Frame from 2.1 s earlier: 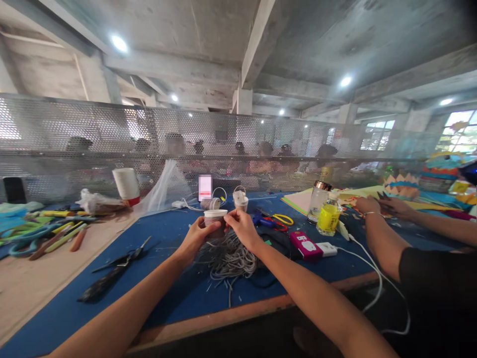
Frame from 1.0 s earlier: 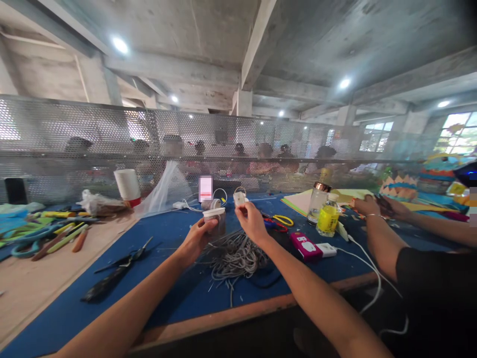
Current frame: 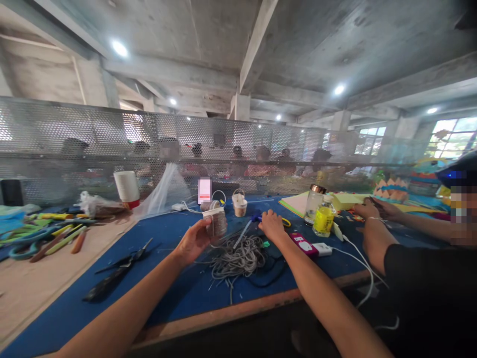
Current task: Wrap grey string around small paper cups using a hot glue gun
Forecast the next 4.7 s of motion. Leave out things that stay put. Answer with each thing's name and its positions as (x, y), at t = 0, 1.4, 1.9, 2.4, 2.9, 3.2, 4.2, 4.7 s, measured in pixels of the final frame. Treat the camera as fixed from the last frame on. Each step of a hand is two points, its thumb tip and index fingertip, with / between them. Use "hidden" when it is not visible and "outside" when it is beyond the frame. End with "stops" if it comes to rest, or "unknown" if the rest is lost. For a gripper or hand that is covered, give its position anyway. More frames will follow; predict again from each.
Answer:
blue hot glue gun: (257, 219) (237, 221) stops
right hand: (263, 221)/(265, 217) (230, 228)/(235, 232) stops

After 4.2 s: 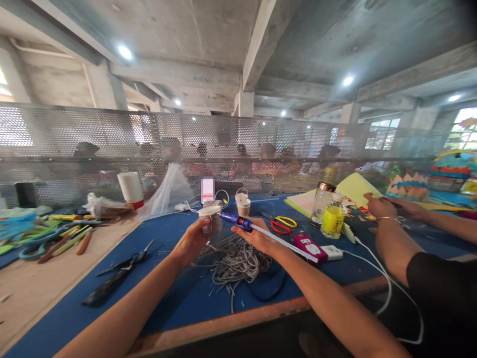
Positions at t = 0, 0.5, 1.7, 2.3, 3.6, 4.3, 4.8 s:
blue hot glue gun: (240, 222) (240, 221) (239, 222) (241, 220) (266, 216) stops
right hand: (233, 230)/(236, 231) (233, 229)/(238, 232) (233, 229)/(238, 232) (233, 227)/(238, 230) (275, 222)/(274, 218) (213, 231)/(219, 225) (222, 222)/(224, 224)

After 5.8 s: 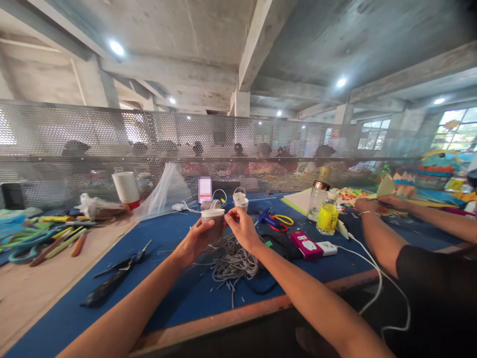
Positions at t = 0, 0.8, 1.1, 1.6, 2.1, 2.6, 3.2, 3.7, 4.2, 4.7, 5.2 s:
left hand: (214, 222)/(221, 214) (214, 221)/(223, 215) (213, 221)/(223, 216) (215, 220)/(223, 218) (221, 224)/(223, 219) (224, 225)/(223, 220) (223, 225)/(224, 222) stops

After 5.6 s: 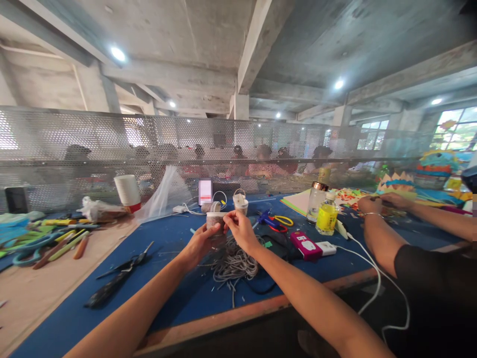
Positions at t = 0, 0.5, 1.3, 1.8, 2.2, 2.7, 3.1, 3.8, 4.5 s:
blue hot glue gun: (265, 217) (264, 218) (264, 219) (264, 211) (262, 201) (239, 223) stops
left hand: (221, 224)/(225, 224) (217, 223)/(221, 218) stops
right hand: (224, 216)/(226, 220) (243, 209)/(243, 207) (270, 221)/(272, 216) (270, 215)/(271, 213) (260, 206)/(261, 203) (231, 228)/(234, 231) (230, 230)/(237, 233) stops

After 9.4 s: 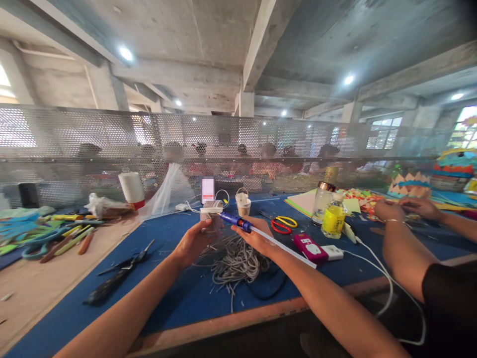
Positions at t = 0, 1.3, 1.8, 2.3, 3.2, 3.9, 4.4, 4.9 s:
blue hot glue gun: (240, 223) (240, 223) (240, 223) (240, 223) (241, 222) (243, 217) (262, 208) (268, 217)
right hand: (233, 227)/(238, 229) (233, 227)/(239, 230) (234, 226)/(241, 231) (233, 226)/(240, 231) (234, 226)/(240, 231) (237, 221)/(241, 222) (265, 216)/(266, 209) (274, 224)/(278, 217)

